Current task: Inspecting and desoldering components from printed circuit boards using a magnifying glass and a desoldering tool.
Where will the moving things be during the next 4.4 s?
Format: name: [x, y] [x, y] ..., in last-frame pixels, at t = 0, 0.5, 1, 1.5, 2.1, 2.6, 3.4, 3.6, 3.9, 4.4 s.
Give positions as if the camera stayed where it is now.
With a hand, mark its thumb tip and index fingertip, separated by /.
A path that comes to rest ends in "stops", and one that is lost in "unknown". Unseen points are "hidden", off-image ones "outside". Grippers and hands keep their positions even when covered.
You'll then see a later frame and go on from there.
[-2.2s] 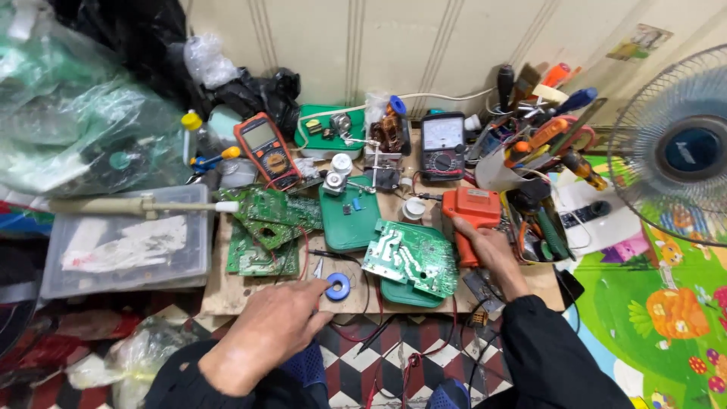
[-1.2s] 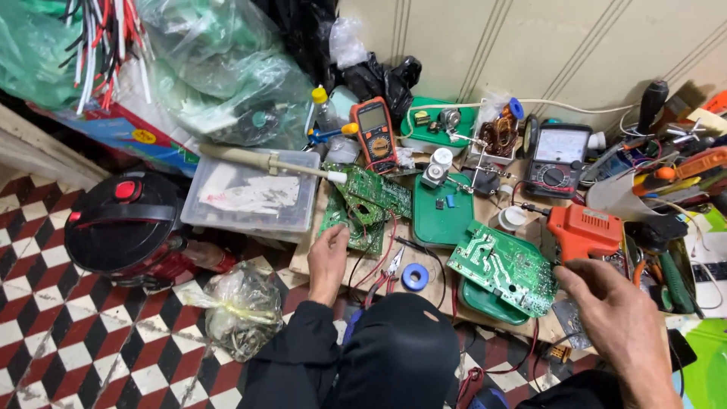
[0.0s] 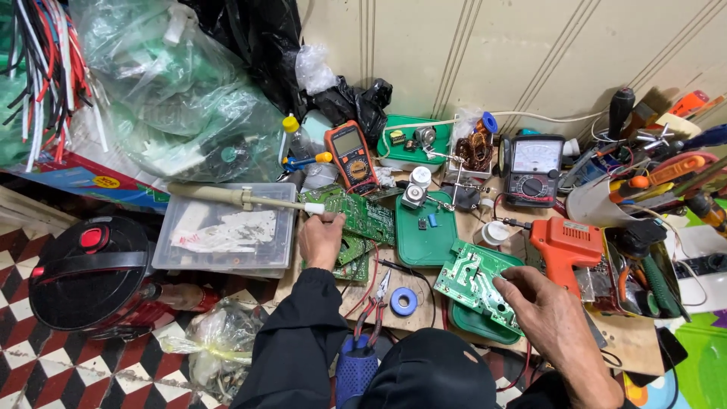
tan circuit board with green underside: [356, 216] [347, 231] [380, 251] [477, 270] [476, 264] [473, 254] [505, 239] [507, 237] stops
left hand: [341, 217]/[336, 225] [320, 247]/[317, 246] [352, 295]/[345, 269] [416, 292]/[421, 257] [415, 284]/[408, 248] [416, 270]/[410, 228] [501, 254]/[500, 243] stops
right hand: [499, 284]/[504, 284] [494, 282]/[501, 282] [498, 268]/[485, 269] [530, 262]/[516, 260] [527, 272]/[538, 288] [536, 262]/[519, 258] [531, 252]/[515, 243] [530, 254]/[514, 234] stops

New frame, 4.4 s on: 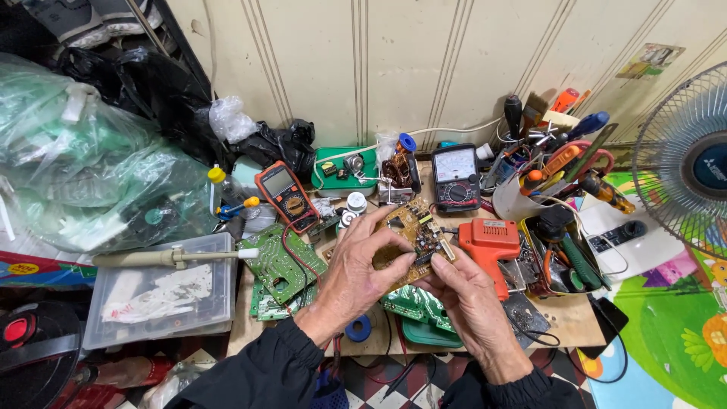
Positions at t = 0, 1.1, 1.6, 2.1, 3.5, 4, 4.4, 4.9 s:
tan circuit board with green underside: [408, 245] [387, 269] [387, 278] [389, 286] [395, 285] [395, 285] [396, 288] [400, 288]
left hand: [409, 265]/[404, 256] [382, 231]/[387, 221] [382, 234]/[385, 228] [381, 237]/[385, 235] stops
right hand: [439, 260]/[424, 245] [433, 265]/[420, 255] [432, 265]/[418, 258] [436, 261]/[427, 262] [437, 263]/[429, 251] [439, 263]/[431, 253] [440, 261]/[436, 247] [445, 256]/[443, 241]

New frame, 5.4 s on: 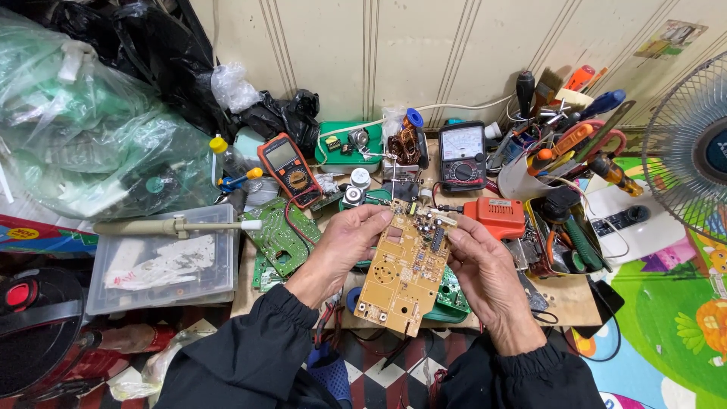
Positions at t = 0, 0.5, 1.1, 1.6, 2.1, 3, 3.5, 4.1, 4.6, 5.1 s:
tan circuit board with green underside: [406, 267] [408, 265] [407, 262] [407, 260] [409, 260] [411, 261] [416, 253] [420, 255] [416, 255] [413, 256]
right hand: [452, 233]/[452, 215] [441, 237]/[445, 221] [441, 240]/[442, 222] [442, 240]/[445, 226] [439, 242]/[440, 226] [435, 243]/[436, 226] [444, 233]/[438, 219] [441, 232]/[445, 234] [437, 240]/[437, 229] [436, 247]/[435, 229]

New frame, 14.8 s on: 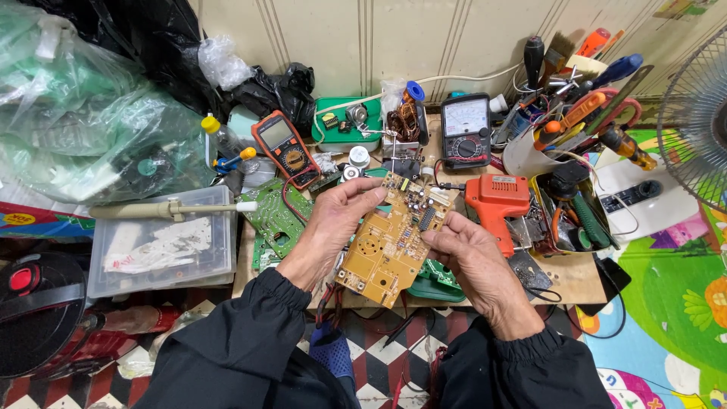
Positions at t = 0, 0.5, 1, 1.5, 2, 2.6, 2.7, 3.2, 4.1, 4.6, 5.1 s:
right hand: [428, 238]/[425, 223] [429, 239]/[427, 224] [430, 234]/[427, 222] [444, 229]/[432, 209] [445, 232]/[433, 207] [447, 217]/[437, 214] stops

